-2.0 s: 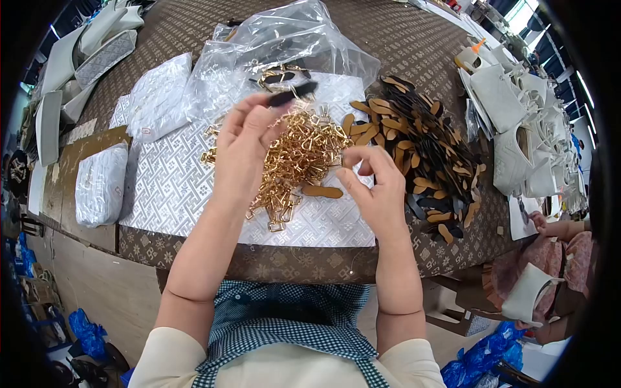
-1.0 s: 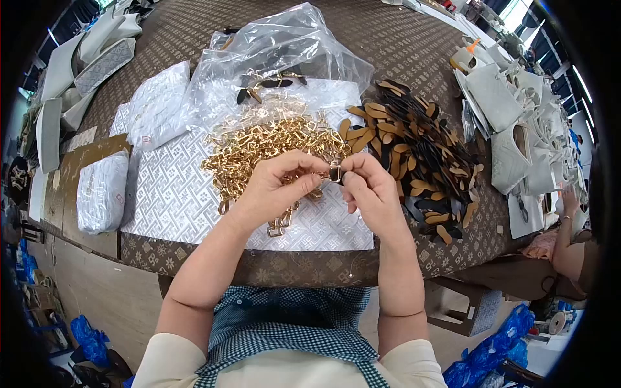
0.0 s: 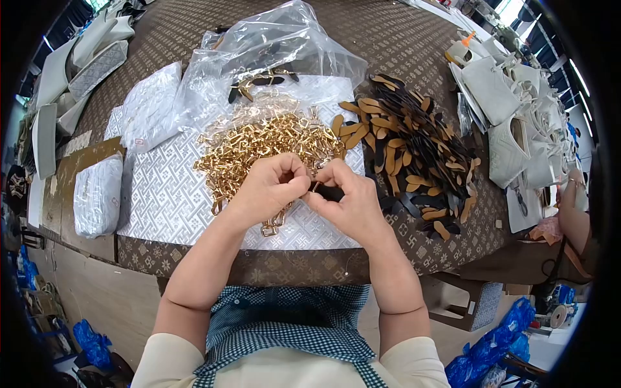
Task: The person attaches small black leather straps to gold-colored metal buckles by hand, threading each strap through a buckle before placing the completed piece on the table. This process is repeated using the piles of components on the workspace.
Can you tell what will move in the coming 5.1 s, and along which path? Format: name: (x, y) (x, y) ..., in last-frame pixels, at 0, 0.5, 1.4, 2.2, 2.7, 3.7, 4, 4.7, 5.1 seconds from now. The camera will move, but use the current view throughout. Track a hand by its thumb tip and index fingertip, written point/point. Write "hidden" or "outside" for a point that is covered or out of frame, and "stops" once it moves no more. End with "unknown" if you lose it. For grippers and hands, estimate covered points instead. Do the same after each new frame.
black and tan leather strap: hidden hidden (342, 156) (325, 172) (334, 179) (281, 93) hidden hidden hidden
gold metal buckle: hidden hidden hidden (313, 166) (317, 171) (295, 94) hidden hidden hidden
black and tan leather strap: hidden hidden hidden hidden hidden hidden hidden (390, 194) (360, 164)
gold metal buckle: hidden hidden hidden hidden hidden hidden hidden (304, 159) (311, 171)
left hand: (305, 182)/(302, 185) (300, 174)/(299, 177) (305, 196)/(304, 187) (296, 161)/(299, 155) (311, 172)/(309, 169) (264, 125)/(259, 106) (310, 183)/(307, 172) (297, 160)/(302, 144) (305, 167)/(313, 158)
right hand: (312, 194)/(321, 178) (315, 192)/(318, 168) (349, 163)/(354, 158) (327, 170)/(322, 168) (319, 183)/(321, 167) (377, 152)/(378, 153) (375, 183)/(384, 176) (377, 198)/(386, 191) (365, 169)/(368, 167)

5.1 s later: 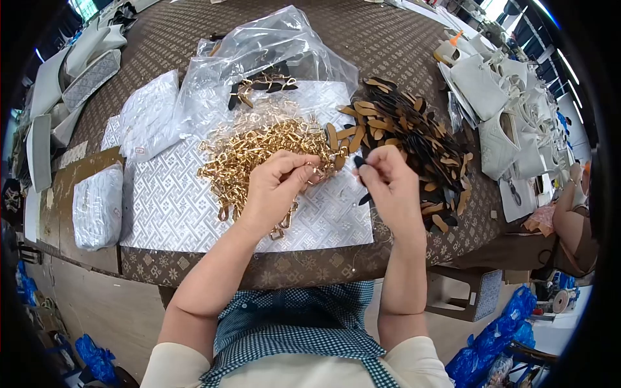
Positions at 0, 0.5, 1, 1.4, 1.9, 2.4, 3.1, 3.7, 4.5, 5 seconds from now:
black and tan leather strap: (362, 164) (336, 179) (332, 198) (333, 198) (309, 138) hidden hidden hidden hidden hidden
gold metal buckle: (316, 173) (323, 172) (318, 192) (322, 193) (312, 137) hidden hidden hidden hidden hidden
black and tan leather strap: hidden hidden hidden hidden hidden (379, 197) (332, 187) (340, 206) hidden hidden
gold metal buckle: hidden hidden hidden hidden hidden hidden (328, 180) (330, 198) hidden hidden
left hand: (310, 169)/(318, 161) (313, 175)/(320, 167) (311, 192)/(310, 195) (311, 189)/(309, 193) (284, 140)/(287, 146) (316, 183)/(314, 175) (323, 180)/(322, 178) (330, 188)/(324, 195) (276, 142)/(267, 124) (326, 189)/(319, 172)
right hand: (366, 169)/(369, 166) (334, 179)/(337, 169) (311, 205)/(321, 184) (317, 200)/(326, 193) (357, 181)/(364, 161) (380, 197)/(384, 193) (338, 189)/(333, 177) (319, 207)/(334, 193) (377, 184)/(384, 175) (373, 184)/(381, 185)

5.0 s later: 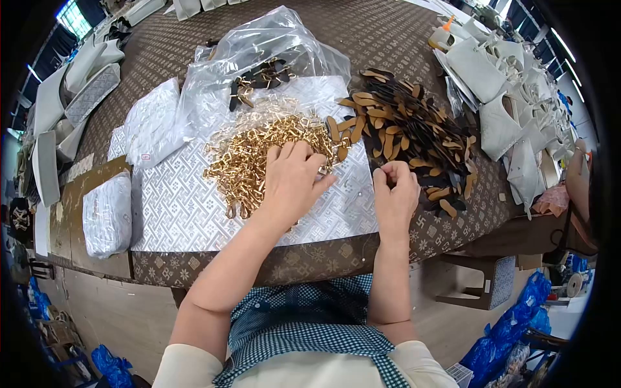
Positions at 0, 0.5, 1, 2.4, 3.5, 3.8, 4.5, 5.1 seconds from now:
black and tan leather strap: (389, 180) (350, 184) (350, 185) (298, 85) (271, 73) (271, 73) hidden hidden
gold metal buckle: (323, 170) (325, 173) (338, 178) (292, 85) hidden hidden hidden hidden
gold metal buckle: hidden hidden hidden hidden (310, 161) (331, 178) (322, 181) (332, 180)
left hand: (330, 180)/(322, 164) (320, 168)/(316, 171) (330, 176)/(335, 174) (274, 105)/(269, 95) (300, 153)/(300, 140) (324, 178)/(322, 166) (314, 172)/(314, 179) (312, 169)/(313, 174)
right hand: (377, 173)/(385, 172) (346, 180)/(352, 176) (344, 182)/(348, 174) (405, 175)/(407, 170) (331, 178)/(326, 158) (333, 183)/(327, 154) (322, 191)/(324, 174) (325, 187)/(331, 173)

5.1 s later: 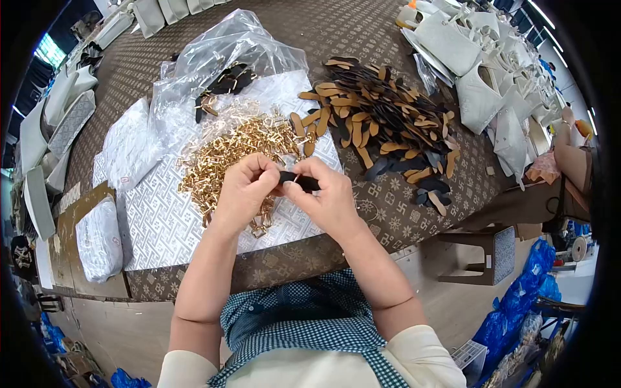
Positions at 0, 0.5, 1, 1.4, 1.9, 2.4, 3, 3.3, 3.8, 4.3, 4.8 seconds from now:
black and tan leather strap: hidden hidden hidden hidden (337, 163) (299, 166) (304, 181) (304, 181) (299, 169) hidden hidden
gold metal buckle: hidden hidden hidden (296, 166) (284, 157) (293, 164) (290, 178) (290, 177) (300, 167) hidden hidden
black and tan leather strap: hidden hidden hidden hidden hidden hidden hidden hidden hidden (342, 162) (344, 149)
left hand: (274, 170)/(276, 175) (230, 133)/(218, 112) (296, 162)/(301, 151) (292, 168)/(285, 163) (281, 163)/(284, 153) (287, 165)/(287, 158) (284, 173)/(281, 178) (280, 171)/(280, 175) (278, 160)/(277, 166) (202, 78)/(189, 74) (305, 145)/(297, 144)
right hand: (290, 186)/(294, 171) (428, 185)/(454, 171) (370, 180)/(401, 155) (376, 171)/(377, 156) (338, 154)/(343, 149) (302, 165)/(296, 154) (283, 191)/(290, 173) (290, 186)/(300, 172) (295, 176)/(301, 155) (351, 160)/(349, 152) (345, 152)/(348, 148)

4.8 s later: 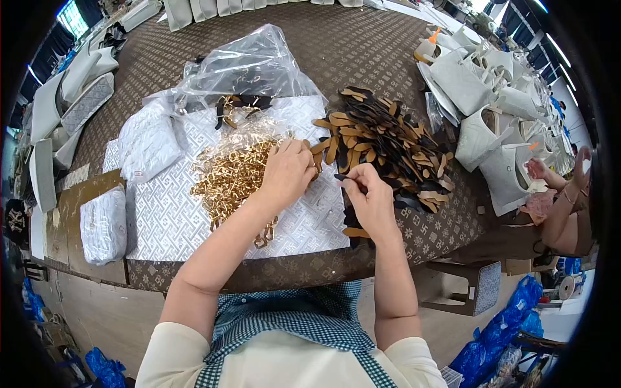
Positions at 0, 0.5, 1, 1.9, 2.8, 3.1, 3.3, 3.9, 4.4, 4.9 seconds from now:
black and tan leather strap: (347, 180) (342, 158) (322, 174) (309, 198) hidden hidden hidden hidden hidden hidden
black and tan leather strap: hidden hidden hidden hidden (310, 147) (315, 154) (320, 155) (306, 178) (297, 194) (297, 192)
gold metal buckle: hidden hidden hidden hidden hidden hidden (297, 153) (297, 171) (286, 188) (293, 188)
left hand: (313, 171)/(306, 169) (316, 168)/(309, 159) (295, 193)/(290, 185) (292, 192)/(290, 197) (247, 121)/(240, 112) (298, 158)/(292, 148) (297, 156)/(291, 150) (287, 167)/(290, 170) (283, 183)/(282, 192) (281, 181)/(280, 187)
right hand: (347, 183)/(351, 181) (345, 158)/(345, 156) (326, 173)/(326, 172) (291, 205)/(296, 185) (308, 151)/(316, 145) (319, 156)/(323, 156) (325, 157)/(327, 157) (304, 179)/(303, 169) (282, 198)/(287, 182) (291, 196)/(292, 183)

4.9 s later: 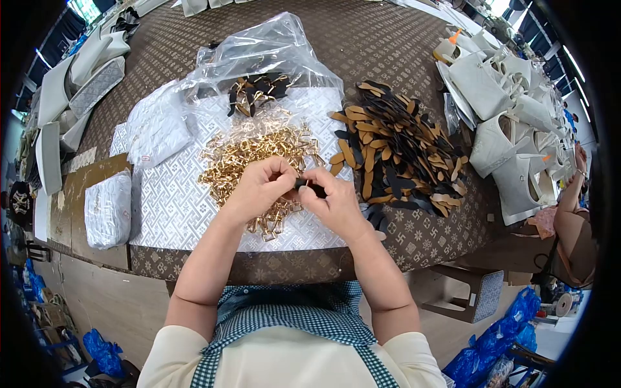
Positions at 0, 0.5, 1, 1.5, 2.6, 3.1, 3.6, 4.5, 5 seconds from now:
black and tan leather strap: (336, 170) (329, 178) (325, 164) (313, 177) (316, 189) (306, 167) hidden hidden hidden
gold metal buckle: hidden hidden (305, 160) (298, 171) hidden (311, 167) hidden hidden hidden
black and tan leather strap: hidden hidden hidden hidden hidden hidden (341, 159) (323, 177) (318, 191)
gold metal buckle: hidden hidden hidden hidden hidden hidden hidden (316, 172) (305, 186)
left hand: (293, 174)/(292, 180) (288, 161)/(288, 146) (298, 166)/(295, 161) (291, 174)/(299, 164) (300, 179)/(303, 181) (286, 152)/(285, 157) (316, 159)/(310, 146) (313, 170)/(309, 170) (303, 179)/(299, 189)
right hand: (303, 190)/(304, 176) (338, 182)/(334, 169) (325, 170)/(337, 170) (308, 180)/(313, 168) (303, 188)/(310, 180) (314, 174)/(321, 150) (343, 158)/(343, 150) (319, 176)/(317, 163) (301, 194)/(307, 183)

